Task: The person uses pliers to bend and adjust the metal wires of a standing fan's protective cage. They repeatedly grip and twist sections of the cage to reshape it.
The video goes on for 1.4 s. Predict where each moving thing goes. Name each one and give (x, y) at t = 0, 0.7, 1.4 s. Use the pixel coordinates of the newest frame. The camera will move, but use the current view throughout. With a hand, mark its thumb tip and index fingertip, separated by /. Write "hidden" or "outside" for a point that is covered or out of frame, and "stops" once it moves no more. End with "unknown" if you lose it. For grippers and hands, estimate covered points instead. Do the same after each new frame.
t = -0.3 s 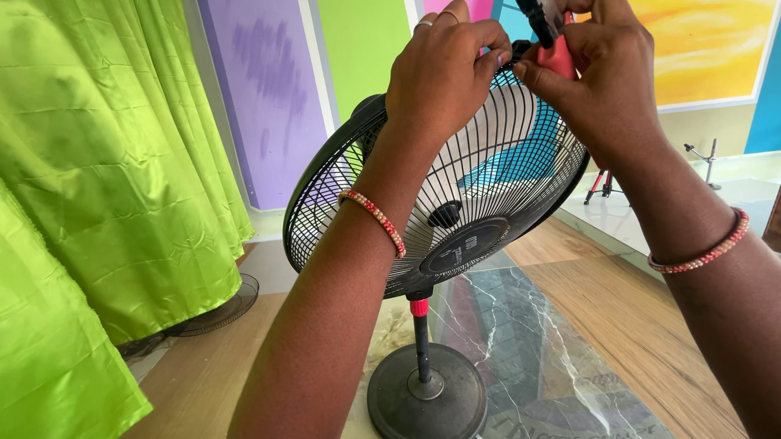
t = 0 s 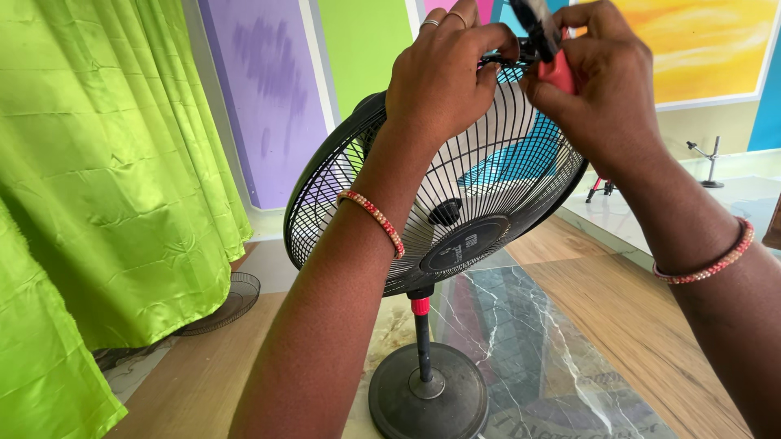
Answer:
red-handled pliers: (556, 71) (558, 19) (547, 34)
left hand: (491, 66)/(503, 56) (496, 58)/(494, 59) (503, 44)/(482, 37)
right hand: (536, 83)/(547, 83) (530, 31)/(529, 10) (517, 26)/(526, 17)

